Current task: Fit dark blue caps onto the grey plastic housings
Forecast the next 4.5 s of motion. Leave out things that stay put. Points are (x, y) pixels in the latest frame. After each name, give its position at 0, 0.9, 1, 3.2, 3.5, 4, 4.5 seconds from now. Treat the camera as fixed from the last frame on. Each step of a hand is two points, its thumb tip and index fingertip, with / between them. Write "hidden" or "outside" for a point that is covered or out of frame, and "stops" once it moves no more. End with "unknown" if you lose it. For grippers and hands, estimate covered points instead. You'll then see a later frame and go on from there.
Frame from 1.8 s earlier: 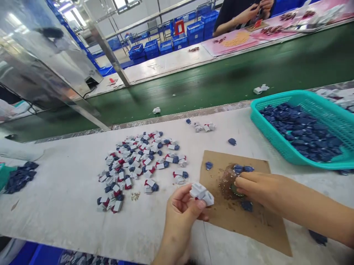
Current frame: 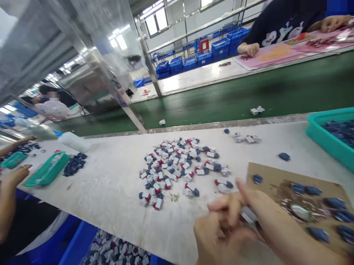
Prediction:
grey plastic housing: (249, 216) (246, 189) (246, 184) hidden hidden hidden hidden
grey plastic housing: (162, 122) hidden hidden (260, 207) (264, 213) (257, 212) (273, 227)
dark blue cap: hidden hidden hidden (313, 198) (311, 204) (304, 205) (308, 218)
left hand: (258, 234)/(240, 230) (156, 112)/(152, 112) (150, 109)/(152, 116) (280, 213)/(267, 205) (283, 219)/(269, 210) (276, 215)/(263, 209) (293, 233)/(277, 217)

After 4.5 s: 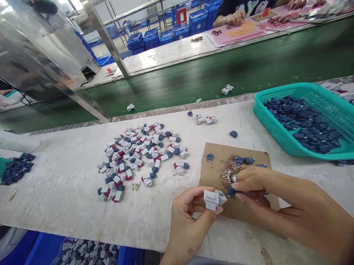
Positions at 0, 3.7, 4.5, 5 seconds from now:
grey plastic housing: (227, 90) (188, 175) (189, 178) (196, 183)
left hand: (223, 204)/(215, 192) (194, 171)/(182, 171) (190, 175)/(191, 174) (201, 184)/(195, 178)

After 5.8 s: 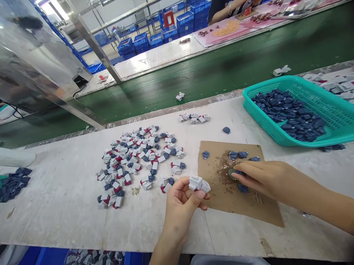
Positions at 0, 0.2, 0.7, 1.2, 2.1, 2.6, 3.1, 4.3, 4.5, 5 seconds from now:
grey plastic housing: (199, 185) (201, 186) (208, 191) (212, 192) (178, 189) hidden hidden hidden hidden hidden
dark blue cap: (238, 173) (236, 176) (230, 188) (222, 191) hidden hidden hidden hidden hidden hidden
grey plastic housing: (180, 96) (180, 96) (180, 96) (180, 96) (180, 96) (148, 130) (101, 182) (195, 175) (195, 173) (198, 183)
left hand: (207, 188)/(201, 183) (210, 189)/(202, 185) (221, 196)/(208, 192) (224, 197)/(211, 195) (135, 103)/(132, 101) unknown
right hand: (237, 174)/(242, 179) (238, 167)/(241, 178) (222, 179)/(241, 188) (214, 187)/(230, 198) (173, 152)/(168, 196) (155, 197)/(168, 195) (127, 205)/(127, 188) (276, 119)/(281, 115) (269, 134)/(264, 134) (229, 171)/(237, 181)

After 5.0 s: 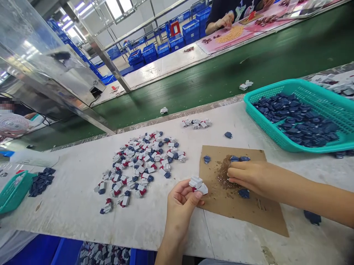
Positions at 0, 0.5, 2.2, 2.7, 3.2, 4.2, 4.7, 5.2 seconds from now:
grey plastic housing: (198, 185) (206, 191) hidden hidden hidden hidden hidden hidden
grey plastic housing: (164, 110) (164, 110) hidden (123, 124) (177, 172) (193, 174) (190, 171) (192, 174)
left hand: (203, 189)/(197, 182) (212, 196)/(205, 192) (134, 115)/(130, 114) (122, 125)/(127, 126) (180, 171)/(182, 165) (193, 173)/(188, 165) (193, 168)/(191, 171) (185, 170)/(188, 175)
right hand: (230, 176)/(239, 186) (219, 181)/(226, 185) unknown

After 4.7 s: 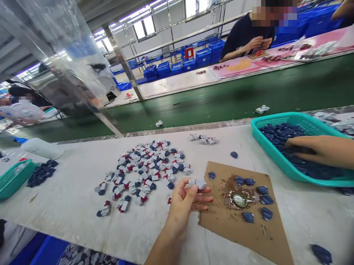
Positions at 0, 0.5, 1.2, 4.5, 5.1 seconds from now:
grey plastic housing: (196, 184) (199, 187) (206, 198) (185, 193) (206, 183)
dark blue cap: hidden hidden (237, 197) (187, 208) (214, 191)
grey plastic housing: (262, 109) (262, 109) (262, 109) (187, 124) (187, 130)
left hand: (202, 181)/(197, 184) (195, 181)/(194, 188) (217, 204)/(204, 196) (189, 127)/(187, 123) (190, 131)/(187, 127)

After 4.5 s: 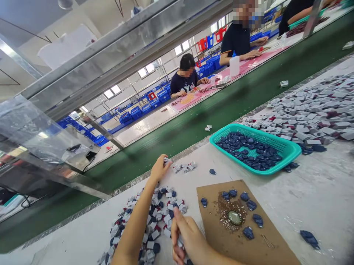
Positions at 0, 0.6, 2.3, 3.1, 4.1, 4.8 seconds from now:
grey plastic housing: (181, 243) (188, 224) (217, 217) (219, 190) (215, 191) (199, 202)
dark blue cap: (189, 261) (196, 230) hidden (228, 199) (222, 199) (204, 211)
grey plastic housing: (168, 160) (169, 165) (174, 167) (174, 167) (174, 167) hidden
grey plastic housing: (208, 128) (208, 128) (178, 139) (204, 195) (181, 183) (177, 180)
left hand: (170, 162)/(168, 158) (172, 166)/(169, 162) (184, 136)/(182, 134) (219, 189)/(214, 194) (179, 171)/(183, 175) (172, 187)/(181, 171)
right hand: (175, 203)/(172, 240) (192, 179)/(181, 220) (201, 189)/(200, 208) (212, 160)/(197, 175) (232, 142)/(207, 181) (201, 150)/(185, 197)

